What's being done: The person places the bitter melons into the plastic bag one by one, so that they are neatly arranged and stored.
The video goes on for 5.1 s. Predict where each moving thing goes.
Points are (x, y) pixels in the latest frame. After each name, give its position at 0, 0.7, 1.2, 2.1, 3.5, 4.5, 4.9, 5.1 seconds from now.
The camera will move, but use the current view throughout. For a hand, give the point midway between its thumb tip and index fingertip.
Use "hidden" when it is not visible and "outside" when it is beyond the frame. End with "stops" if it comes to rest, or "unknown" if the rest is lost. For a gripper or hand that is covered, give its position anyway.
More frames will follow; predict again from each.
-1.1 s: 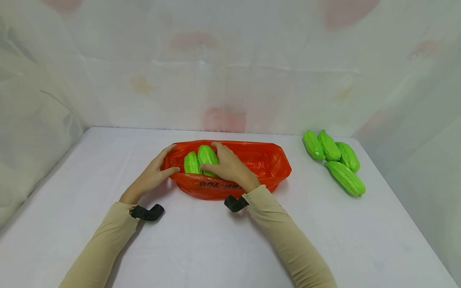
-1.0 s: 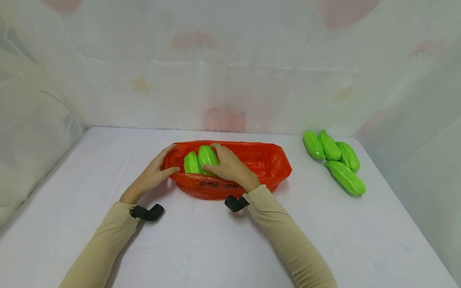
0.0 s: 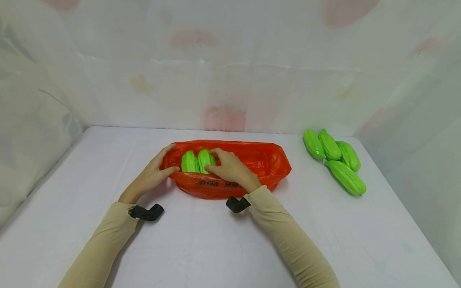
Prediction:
right hand: (202, 160) (206, 160) (205, 160) (213, 157) (244, 155) (277, 152) (287, 153) (292, 156)

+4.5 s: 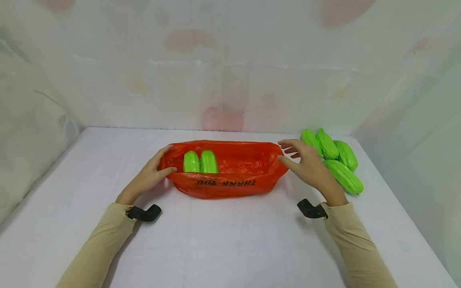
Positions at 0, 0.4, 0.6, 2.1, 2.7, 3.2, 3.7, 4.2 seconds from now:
pointed green bitter melon: (344, 177) (344, 177) (344, 177) (344, 177) (342, 177) (340, 177) (338, 176) (335, 174)
right hand: (275, 151) (284, 153) (289, 156) (322, 164) (333, 166) (329, 169) (327, 170) (325, 168)

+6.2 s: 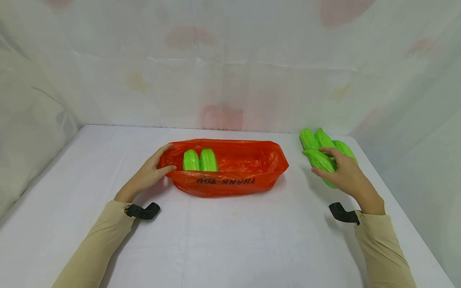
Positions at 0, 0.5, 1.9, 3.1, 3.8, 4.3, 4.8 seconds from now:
pointed green bitter melon: (322, 167) (319, 166) (298, 166) (272, 154) (257, 151) (244, 150) (238, 152)
right hand: (312, 160) (309, 159) (288, 159) (261, 147) (244, 145) (233, 145) (227, 147)

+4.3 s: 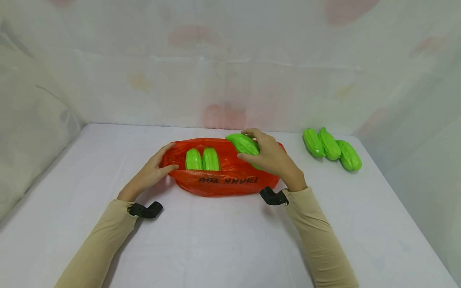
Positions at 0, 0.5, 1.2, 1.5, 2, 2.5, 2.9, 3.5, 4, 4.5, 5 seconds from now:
pointed green bitter melon: (247, 150) (241, 151) (233, 154) (232, 155) (229, 157) (229, 159) (228, 162) stops
right hand: (235, 144) (230, 146) (224, 151) (224, 152) (222, 154) (223, 155) (224, 155) (222, 158) (226, 154) (230, 151) (238, 144)

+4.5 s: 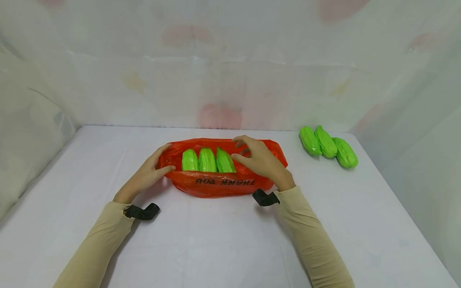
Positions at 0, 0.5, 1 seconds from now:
right hand: (227, 150) (234, 143) (242, 139)

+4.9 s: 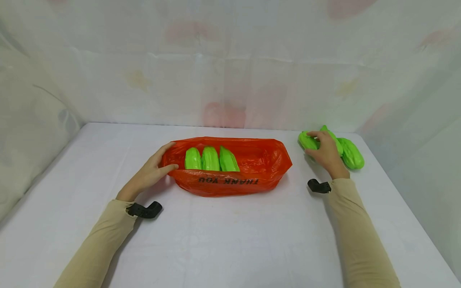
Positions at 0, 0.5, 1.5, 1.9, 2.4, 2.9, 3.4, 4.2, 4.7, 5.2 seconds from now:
green bitter melon: (310, 144) (309, 145) (309, 146) (305, 144) (302, 142) (299, 141) (294, 139) (275, 145) (264, 150) (258, 153)
right hand: (304, 142) (304, 144) (304, 144) (300, 140) (296, 137) (292, 135) (286, 133) (267, 142) (256, 149) (250, 153)

